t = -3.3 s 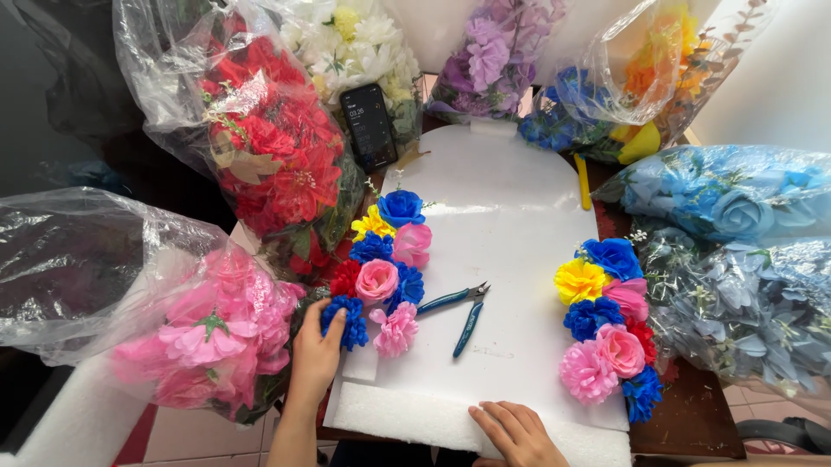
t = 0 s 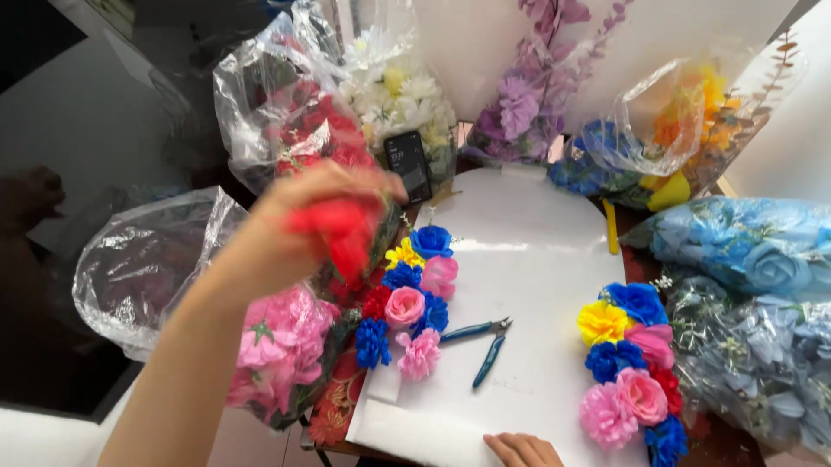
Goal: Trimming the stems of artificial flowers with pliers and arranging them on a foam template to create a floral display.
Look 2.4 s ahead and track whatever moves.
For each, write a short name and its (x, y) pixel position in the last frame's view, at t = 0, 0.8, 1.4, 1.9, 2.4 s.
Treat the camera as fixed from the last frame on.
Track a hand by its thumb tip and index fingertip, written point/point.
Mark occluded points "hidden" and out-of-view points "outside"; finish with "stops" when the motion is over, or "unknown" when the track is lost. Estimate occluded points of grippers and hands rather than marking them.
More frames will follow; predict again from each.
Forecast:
red lily with yellow stamens: (335, 231) (408, 334) (402, 345) (405, 331) (401, 316)
left hand: (356, 226)/(389, 206) (385, 341)/(385, 340) (388, 314)/(388, 293) (385, 348)/(402, 329) (402, 354)/(418, 334)
right hand: (490, 463)/(487, 435) outside/(488, 437) outside/(488, 438) outside/(487, 436) outside/(486, 436)

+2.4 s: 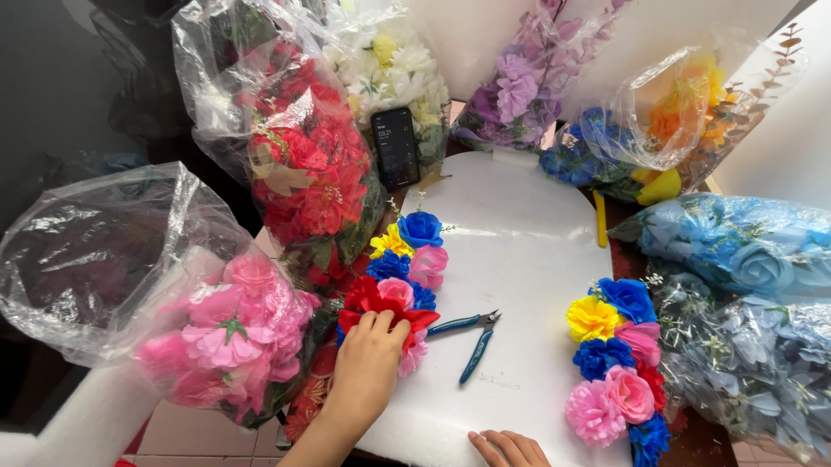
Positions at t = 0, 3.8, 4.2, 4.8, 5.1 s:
red lily with yellow stamens: (387, 309) (378, 334) stops
red dahlia with white stamens: hidden outside outside (306, 370) (311, 345)
left hand: (387, 349)/(404, 328) outside outside (304, 360)/(271, 311) (312, 337)/(276, 293)

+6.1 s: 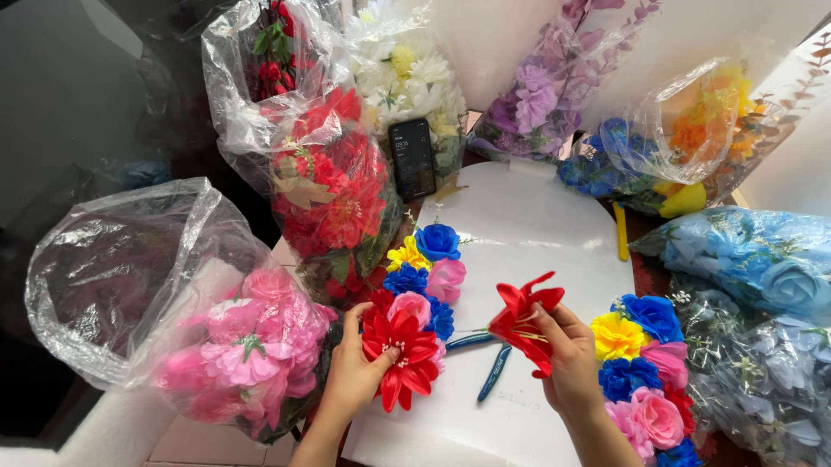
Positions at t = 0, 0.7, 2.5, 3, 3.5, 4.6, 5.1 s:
red lily with yellow stamens: (523, 322) (543, 342) hidden hidden hidden hidden hidden
red dahlia with white stamens: hidden hidden hidden (305, 43) hidden (726, 427) outside
left hand: (394, 350)/(375, 307) (397, 353)/(378, 307) (320, 79)/(314, 84) (303, 16)/(307, 19) unknown
right hand: (536, 311)/(528, 298) (555, 331)/(546, 318) unknown

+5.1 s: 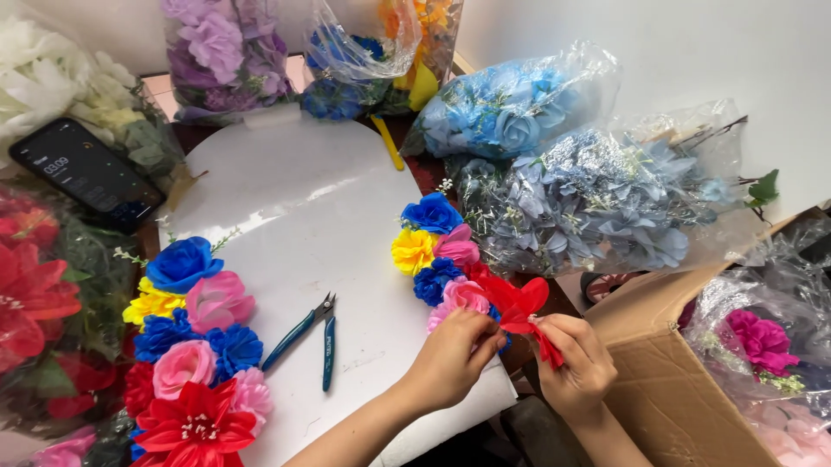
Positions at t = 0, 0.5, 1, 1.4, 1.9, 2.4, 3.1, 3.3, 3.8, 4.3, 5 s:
red dahlia with white stamens: (522, 309) (525, 314) (497, 331) (489, 335) (492, 336) (485, 340) (493, 341) (493, 341) (496, 334) stops
left hand: (505, 338)/(493, 348) (489, 340)/(485, 348) (437, 326)/(442, 327) (437, 330)/(444, 330) (445, 351)/(448, 323) (445, 353)/(452, 334) (460, 333)/(472, 303) (456, 322)/(466, 294) (482, 370)/(489, 356) (473, 354)/(479, 349) (465, 357)/(474, 340)
right hand: (533, 331)/(535, 326) (523, 342)/(529, 333) (497, 363)/(494, 358) (492, 365)/(484, 357) (487, 376)/(491, 361) (482, 350)/(491, 319) (521, 328)/(527, 298) (531, 323)/(533, 299) (501, 337)/(518, 299) (500, 335)/(500, 315) (495, 333)/(494, 318)

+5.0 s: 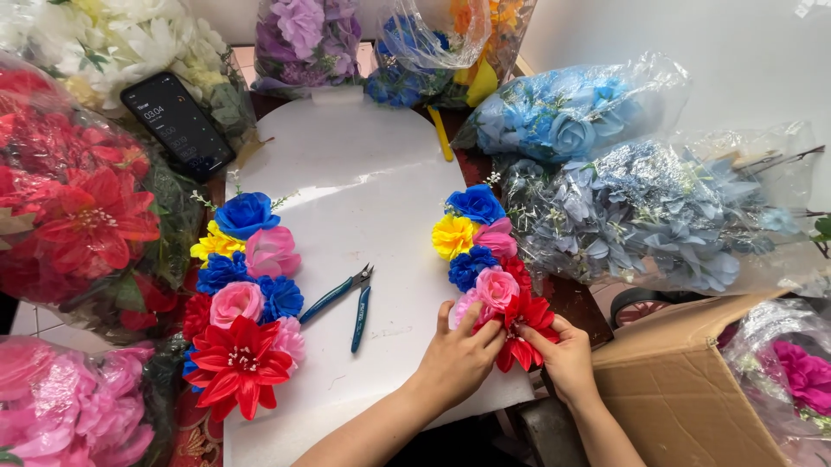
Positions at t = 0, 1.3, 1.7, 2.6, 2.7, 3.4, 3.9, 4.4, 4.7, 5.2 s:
red dahlia with white stamens: (240, 365) (240, 365) (240, 365) (240, 365) (240, 365) (240, 365) (240, 365) (242, 363) (255, 354) (240, 347)
red dahlia with white stamens: (522, 330) (521, 329) (522, 328) (525, 339) (522, 340) (521, 339) (522, 343) (509, 342) (511, 348) (511, 348)
left hand: (489, 345)/(501, 330) (425, 375)/(432, 362) (492, 364)/(508, 339) (507, 346)/(508, 347) (503, 348)/(507, 345) (490, 349)/(495, 346) (489, 334)/(497, 311) (223, 422)/(226, 381) (251, 405)/(253, 354) (219, 380)/(230, 358)
right hand: (521, 329)/(522, 314) (577, 316)/(572, 298) (539, 355)/(535, 313) (527, 338)/(533, 328) (524, 337)/(530, 327) (522, 335)/(529, 328) (567, 325)/(566, 313) (506, 363)/(500, 361) (411, 415)/(402, 414) (313, 457)/(299, 389)

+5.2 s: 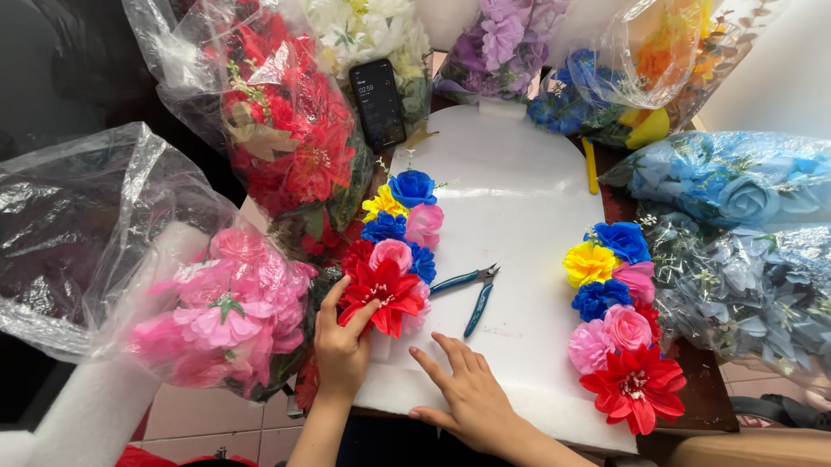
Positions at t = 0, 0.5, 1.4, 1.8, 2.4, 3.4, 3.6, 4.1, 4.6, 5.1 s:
red dahlia with white stamens: (382, 294) (384, 307) (381, 318) stops
pink flower with green stem: (225, 317) (225, 317) (225, 317) (225, 317) (225, 317) (225, 317) (225, 317) (225, 317) (227, 311) (207, 271)
left hand: (362, 314)/(377, 299) (365, 323)/(377, 311) (354, 347)/(346, 316) (363, 322)/(358, 312) (353, 324)/(339, 313) (386, 378)/(366, 356) (389, 380)/(369, 356) (121, 371)/(106, 369) (203, 296)/(245, 269) (166, 255)/(185, 235)
right hand: (411, 412)/(414, 349) (411, 409)/(420, 346) (433, 358)/(433, 328) (397, 310)/(405, 292) (403, 300)/(406, 291) (466, 435)/(439, 353) (464, 437)/(438, 352) (454, 425)/(456, 343) (469, 421)/(465, 352) (478, 422)/(475, 353)

